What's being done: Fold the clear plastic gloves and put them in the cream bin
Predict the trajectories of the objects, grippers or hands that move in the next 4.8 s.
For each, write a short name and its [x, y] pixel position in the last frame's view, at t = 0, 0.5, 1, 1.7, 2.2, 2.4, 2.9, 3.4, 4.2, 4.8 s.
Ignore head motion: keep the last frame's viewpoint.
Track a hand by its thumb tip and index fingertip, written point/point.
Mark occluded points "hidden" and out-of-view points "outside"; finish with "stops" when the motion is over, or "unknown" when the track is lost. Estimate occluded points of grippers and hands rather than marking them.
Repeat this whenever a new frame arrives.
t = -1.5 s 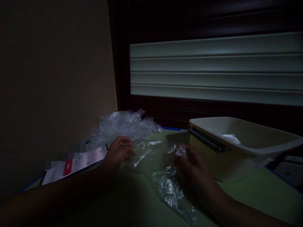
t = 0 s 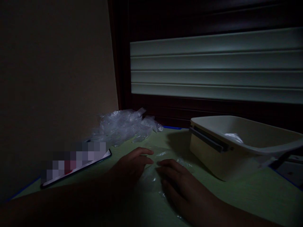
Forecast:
right hand: [165, 182]/[153, 174] [166, 183]/[155, 171] [167, 180]/[158, 170] [170, 168]/[166, 168] [163, 183]/[156, 161] [164, 199]/[158, 168] [169, 169]/[168, 172] [165, 180]/[161, 157] [178, 157]/[176, 161] [179, 155]/[176, 152]

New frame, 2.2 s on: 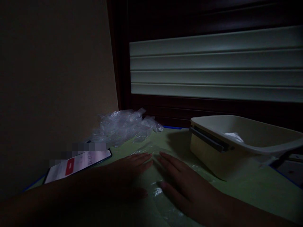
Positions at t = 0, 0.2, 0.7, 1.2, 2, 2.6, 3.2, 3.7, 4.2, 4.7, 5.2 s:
left hand: [145, 199]/[154, 163] [142, 199]/[151, 161] [141, 192]/[150, 161] [146, 185]/[153, 162] [146, 183]/[150, 160] unknown
right hand: [164, 183]/[156, 161] [165, 199]/[158, 169] [170, 169]/[169, 172] [165, 180]/[161, 157] [179, 157]/[176, 161] [180, 155]/[177, 152] [180, 166]/[167, 154] [166, 176]/[166, 156] [171, 165]/[164, 149] [165, 195]/[159, 165] [171, 189]/[163, 163]

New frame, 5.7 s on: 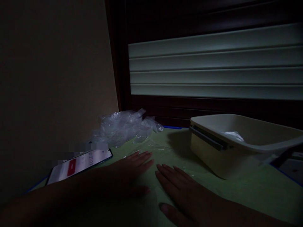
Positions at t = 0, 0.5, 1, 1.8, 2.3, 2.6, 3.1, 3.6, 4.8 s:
clear plastic glove: [155, 178] [155, 177] [156, 177] [156, 175] [157, 173] [157, 172] [156, 174] [154, 172] [158, 176]
left hand: [148, 194]/[153, 162] [145, 185]/[150, 163] [148, 186]/[151, 163] [147, 185]/[152, 164] [148, 183]/[147, 184] [148, 177]/[144, 184] [146, 177]/[145, 170] [148, 196]/[149, 195] unknown
right hand: [162, 211]/[155, 176] [164, 203]/[155, 176] [155, 225]/[158, 222] [162, 196]/[161, 208] [166, 173]/[166, 184] [167, 171]/[162, 171] [172, 178]/[163, 168] [163, 196]/[149, 178] [167, 183]/[163, 187]

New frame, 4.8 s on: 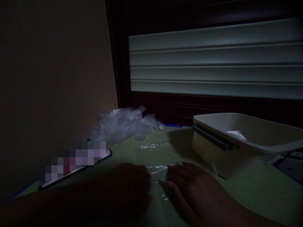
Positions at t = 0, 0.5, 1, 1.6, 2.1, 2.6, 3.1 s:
clear plastic glove: [159, 175] [159, 177] [160, 176] [159, 180] [161, 181] [163, 182] [163, 182]
right hand: [168, 183]/[163, 186] [174, 195]/[167, 196] [159, 220]/[168, 226] [161, 221]/[160, 199] [169, 172]/[172, 185] [169, 168]/[173, 182] [166, 175]/[165, 164]

